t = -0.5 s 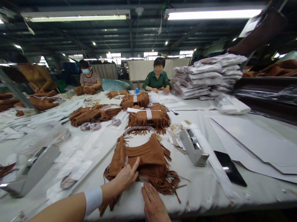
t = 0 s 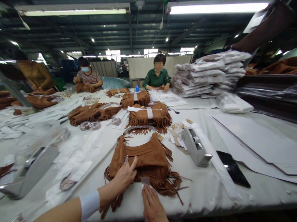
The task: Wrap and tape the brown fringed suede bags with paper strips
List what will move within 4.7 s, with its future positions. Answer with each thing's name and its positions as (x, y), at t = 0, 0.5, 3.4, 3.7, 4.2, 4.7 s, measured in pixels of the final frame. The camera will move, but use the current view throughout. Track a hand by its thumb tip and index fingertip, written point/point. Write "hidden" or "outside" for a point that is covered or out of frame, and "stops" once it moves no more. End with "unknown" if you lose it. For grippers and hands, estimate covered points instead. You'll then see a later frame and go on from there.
brown fringed suede bag: (141, 160) (139, 160) (146, 166) (144, 160) (142, 162) (140, 162)
left hand: (133, 175)/(133, 172) (133, 173)/(132, 170) (139, 135)/(138, 135) (136, 145)/(134, 136) (126, 172)/(131, 161) (120, 188)/(131, 172)

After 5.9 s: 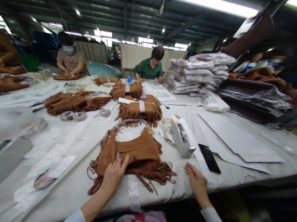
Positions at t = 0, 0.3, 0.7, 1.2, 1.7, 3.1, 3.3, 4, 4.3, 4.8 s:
left hand: (118, 166)/(128, 155) (118, 165)/(128, 155) (119, 164)/(129, 154) (119, 173)/(121, 155) (113, 168)/(110, 165) (131, 148)/(131, 153) (138, 156)/(144, 158) (137, 162)/(144, 159) (137, 151)/(142, 150) (117, 159)/(113, 164)
right hand: (186, 166)/(184, 162) (170, 175)/(166, 172) (145, 186)/(138, 181) (151, 178)/(154, 171) (163, 169)/(159, 161) (150, 165)/(152, 153) (149, 168)/(149, 160) (147, 156)/(150, 157) (146, 157)/(148, 159) (144, 156)/(148, 158)

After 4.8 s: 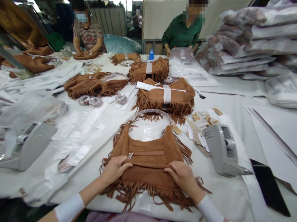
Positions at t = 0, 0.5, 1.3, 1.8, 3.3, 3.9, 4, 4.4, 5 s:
left hand: (132, 163)/(126, 168) (131, 154)/(125, 164) (129, 158)/(127, 159) (127, 140)/(124, 130) (145, 128)/(143, 128) (129, 154)/(123, 165) (128, 153)/(122, 164) (136, 160)/(136, 153) (141, 164)/(135, 169)
right hand: (166, 168)/(170, 169) (161, 154)/(167, 160) (162, 158)/(167, 163) (163, 159)/(168, 164) (162, 158)/(168, 163) (158, 155)/(164, 162) (157, 154)/(163, 161) (156, 155)/(163, 160) (162, 161)/(163, 166)

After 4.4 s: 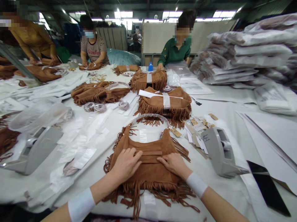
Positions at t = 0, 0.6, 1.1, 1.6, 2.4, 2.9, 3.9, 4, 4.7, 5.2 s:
brown fringed suede bag: (145, 162) (146, 164) (146, 164) (146, 165) (151, 170) (147, 167) (146, 168) (146, 167) (146, 171) (146, 173)
left hand: (140, 161)/(139, 155) (145, 165)/(139, 170) (156, 178)/(155, 168) (164, 172)/(160, 176) (158, 159)/(161, 174) (144, 173)/(147, 176) (136, 176)/(141, 173) (137, 176)/(142, 171) (137, 196)/(139, 192) (132, 186)/(127, 189)
right hand: (158, 157)/(164, 163) (165, 162)/(165, 168) (176, 158)/(170, 166) (168, 146)/(170, 142) (160, 186)/(162, 177) (151, 185)/(150, 178) (140, 186)/(142, 184) (141, 186)/(143, 187) (167, 202)/(170, 189) (169, 193)/(171, 192)

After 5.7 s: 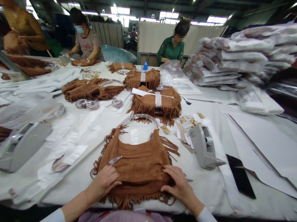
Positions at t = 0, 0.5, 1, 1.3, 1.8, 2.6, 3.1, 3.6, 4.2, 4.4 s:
brown fringed suede bag: (136, 165) (136, 165) (136, 167) (136, 166) (136, 165) (135, 159) (136, 156) stops
left hand: (121, 182)/(119, 179) (135, 186)/(141, 174) (131, 203)/(142, 179) (125, 174)/(122, 177) (122, 167)/(119, 172) (125, 182)/(128, 167) (123, 179)/(130, 164) (125, 176)/(129, 163) (120, 177)/(128, 166) (120, 178)/(128, 166)
right hand: (161, 186)/(163, 170) (152, 196)/(150, 179) (159, 188)/(160, 180) (157, 178)/(161, 178) (156, 165)/(158, 171) (134, 168)/(129, 159) (135, 162)/(130, 153) (135, 163)/(130, 154) (131, 182)/(133, 155) (141, 177)/(136, 158)

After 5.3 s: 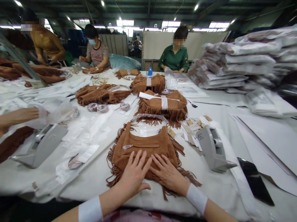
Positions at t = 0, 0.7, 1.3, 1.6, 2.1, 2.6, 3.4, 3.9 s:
left hand: (149, 186)/(150, 161) (144, 178)/(150, 166) (144, 178)/(150, 166) (144, 185)/(150, 166) (146, 178)/(151, 165) stops
right hand: (159, 176)/(148, 165) (178, 188)/(164, 176) (154, 187)/(155, 170) (172, 180)/(159, 170) (161, 209)/(144, 199) (147, 210)/(137, 205) (155, 139)/(155, 138) (148, 130)/(149, 131)

